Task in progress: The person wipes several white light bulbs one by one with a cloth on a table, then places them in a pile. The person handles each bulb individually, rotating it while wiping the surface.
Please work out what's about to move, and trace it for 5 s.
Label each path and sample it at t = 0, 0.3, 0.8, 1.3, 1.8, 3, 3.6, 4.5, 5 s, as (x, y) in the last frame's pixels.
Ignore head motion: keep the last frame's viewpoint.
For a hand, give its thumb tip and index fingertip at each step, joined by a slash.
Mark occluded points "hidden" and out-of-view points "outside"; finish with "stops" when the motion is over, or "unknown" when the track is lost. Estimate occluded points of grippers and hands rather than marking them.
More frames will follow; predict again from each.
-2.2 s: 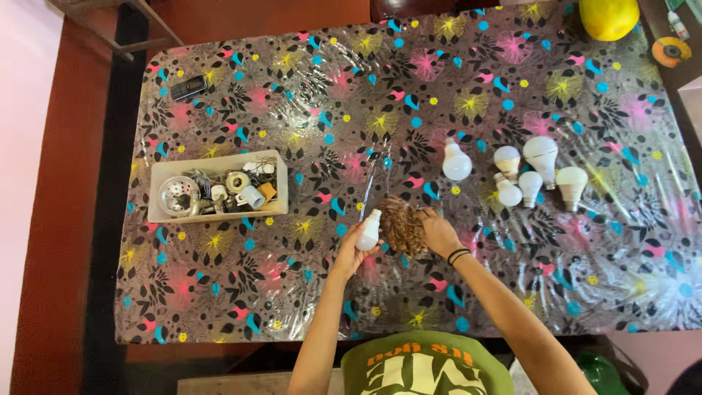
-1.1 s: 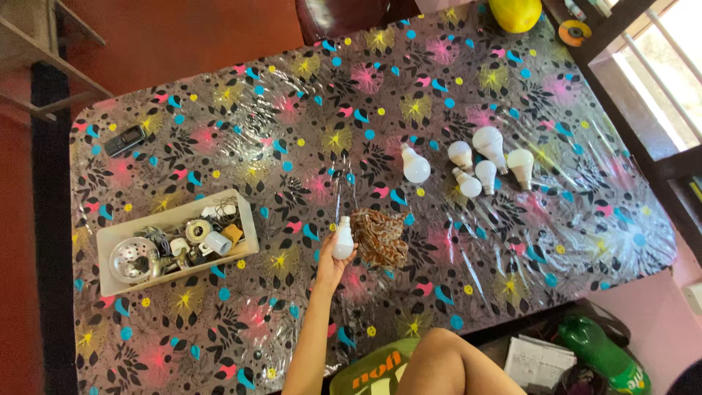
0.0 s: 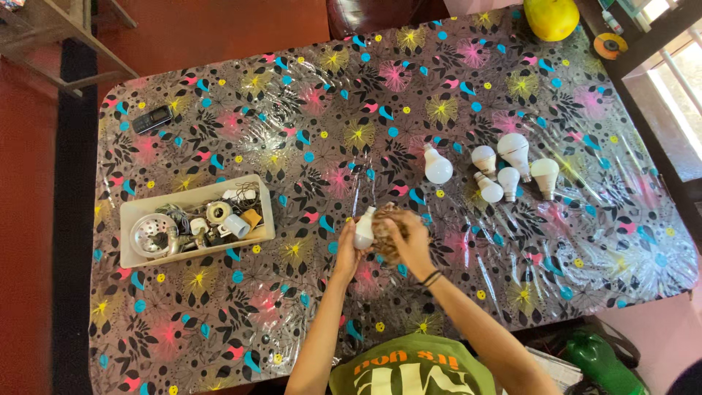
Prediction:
brown patterned cloth: (387, 233) (381, 230) (381, 236) (380, 232) (375, 234) (377, 243) (374, 231) (382, 230) (385, 229)
right hand: (386, 226)/(389, 220) (374, 234)/(372, 223) (380, 234)/(374, 223) (380, 233)/(372, 223) (377, 230)/(370, 221) (375, 239)/(368, 223) (373, 239)/(366, 225) (380, 245)/(374, 235) (378, 258)/(369, 246)

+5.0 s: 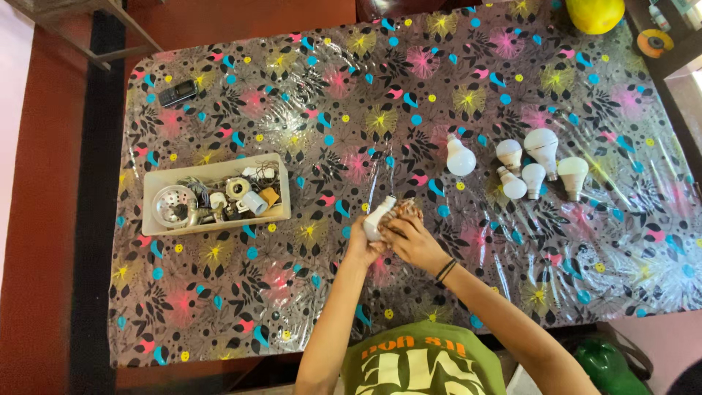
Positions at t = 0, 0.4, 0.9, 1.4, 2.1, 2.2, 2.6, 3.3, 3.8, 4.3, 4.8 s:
brown patterned cloth: (404, 217) (401, 223) (399, 221) (405, 221) (393, 230) (389, 228) (393, 230) stops
right hand: (394, 246)/(386, 233) (399, 226)/(395, 211) (396, 228)/(390, 212) (408, 215)/(408, 203) (390, 226)/(385, 218) (389, 234)/(379, 226) (391, 232)/(379, 223) (400, 229)/(386, 215) (396, 230)/(386, 213) (394, 234)/(384, 215) (395, 226)/(388, 207)

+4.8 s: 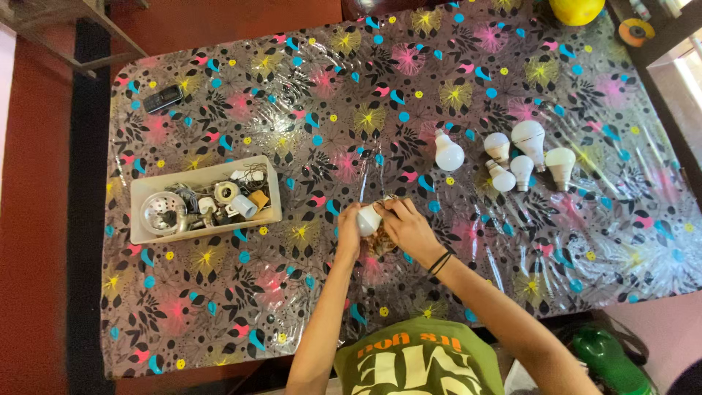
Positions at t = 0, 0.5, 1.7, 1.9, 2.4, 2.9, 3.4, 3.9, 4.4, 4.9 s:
white LED light bulb: (369, 219) (371, 220) (371, 220) (372, 215) (373, 220) (370, 222) (373, 224) (374, 227) (378, 232) (379, 234)
brown patterned cloth: (383, 235) (394, 232) (386, 226) (392, 218) (393, 216) (391, 215) (390, 222) (388, 225) (392, 223) (395, 218)
left hand: (356, 204)/(368, 207) (355, 211)/(369, 212) (354, 213)/(370, 213) (355, 212)/(369, 213) (356, 210)/(369, 213) (353, 212)/(367, 215) (358, 210)/(371, 212) (360, 215)/(371, 213) (360, 219)/(371, 222) (365, 216)/(378, 223)
right hand: (385, 224)/(377, 206) (402, 237)/(393, 222) (380, 223)/(374, 217) (380, 234)/(373, 227) (376, 230)/(369, 223) (382, 233)/(369, 222) (374, 227)/(373, 219) (377, 225)/(377, 218) (378, 230)/(379, 222) (382, 235)/(380, 226)

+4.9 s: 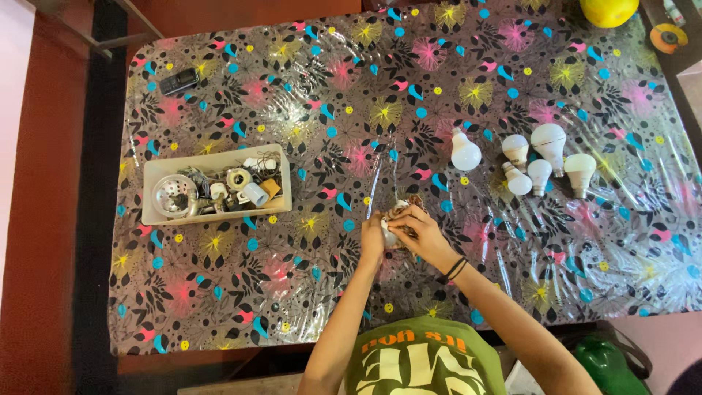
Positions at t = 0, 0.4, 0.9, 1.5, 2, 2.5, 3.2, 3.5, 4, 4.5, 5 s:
white LED light bulb: (389, 230) (396, 233) (395, 229) (394, 227) (393, 234) (394, 232) (402, 222) (393, 223) (386, 225) stops
brown patterned cloth: (408, 216) (409, 221) (410, 222) (409, 218) (410, 214) (409, 212) (419, 235) (414, 231) (409, 227) (410, 228) (406, 218)
right hand: (393, 232)/(392, 223) (395, 226)/(396, 218) (402, 225)/(402, 217) (398, 237)/(396, 229) (392, 232)/(391, 224) (398, 231)/(397, 222) (425, 207)/(427, 198) (406, 214)/(408, 205) (401, 216)/(404, 210) (399, 216)/(403, 211) (397, 226)/(393, 217)

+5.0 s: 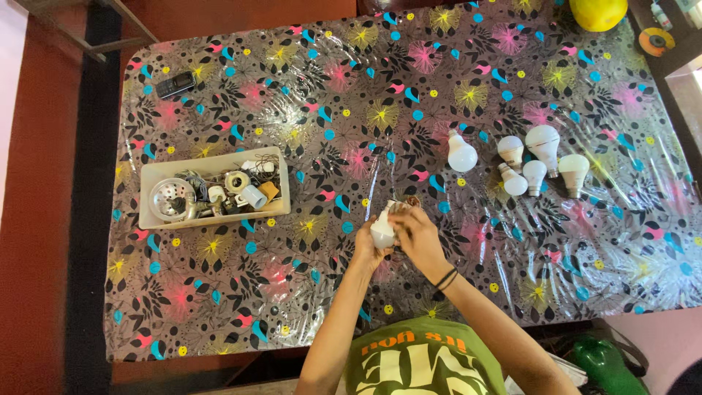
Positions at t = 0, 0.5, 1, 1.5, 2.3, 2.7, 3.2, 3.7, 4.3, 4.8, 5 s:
white LED light bulb: (383, 227) (383, 225) (384, 226) (390, 226) (402, 227) (401, 224) (382, 213) (376, 212) (378, 215) stops
brown patterned cloth: (405, 217) (408, 215) (407, 214) (408, 234) (416, 234) (413, 237) (402, 234) (402, 222) (403, 221) (405, 221) (398, 224)
left hand: (373, 216)/(390, 220) (372, 218)/(387, 218) (373, 216)/(391, 219) (377, 217)/(390, 215) (390, 216)/(384, 212) (391, 214)/(385, 213) (370, 213)/(365, 218) (369, 213)/(370, 214) stops
right hand: (396, 226)/(392, 217) (398, 235)/(391, 226) (398, 227)/(392, 219) (404, 210)/(400, 203) (399, 232)/(399, 208) (401, 225)/(398, 207) (404, 212)/(406, 198) (383, 216)/(376, 209) (382, 209)/(378, 204) (388, 219)/(382, 212) (387, 204)/(383, 199)

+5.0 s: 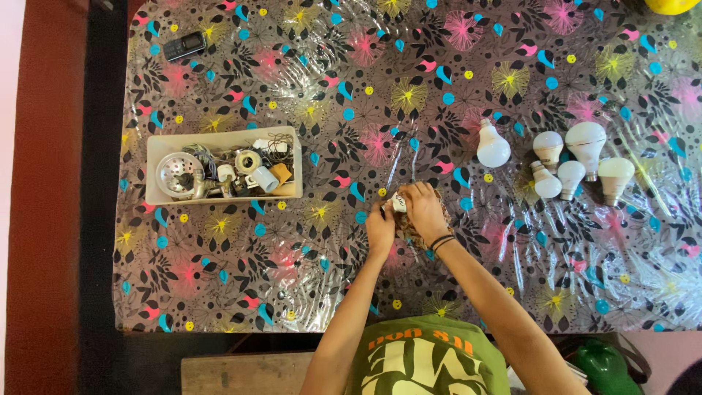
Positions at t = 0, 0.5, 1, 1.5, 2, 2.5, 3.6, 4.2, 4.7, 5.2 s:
white LED light bulb: (399, 204) (399, 205) (403, 203) (414, 217) (417, 221) (406, 201) (410, 214) (404, 208) (414, 197) (405, 190)
brown patterned cloth: (417, 219) (417, 218) (431, 227) (429, 238) (437, 233) (421, 233) (435, 238) (432, 232) (426, 230) (428, 214)
left hand: (389, 201)/(385, 199) (390, 202)/(386, 200) (384, 203)/(388, 207) (406, 215)/(403, 210) (399, 205)/(397, 215) (414, 214)/(408, 197) (416, 234)/(406, 200) (414, 232)/(400, 204) (414, 201)/(411, 191) (404, 195)/(407, 190)
right hand: (406, 197)/(403, 192) (407, 201)/(401, 193) (448, 205)/(449, 195) (422, 195)/(414, 189) (440, 212)/(447, 194) (430, 205)/(427, 187) (426, 190)/(425, 185) (419, 230)/(406, 217) (439, 206)/(437, 199) (416, 230)/(411, 220)

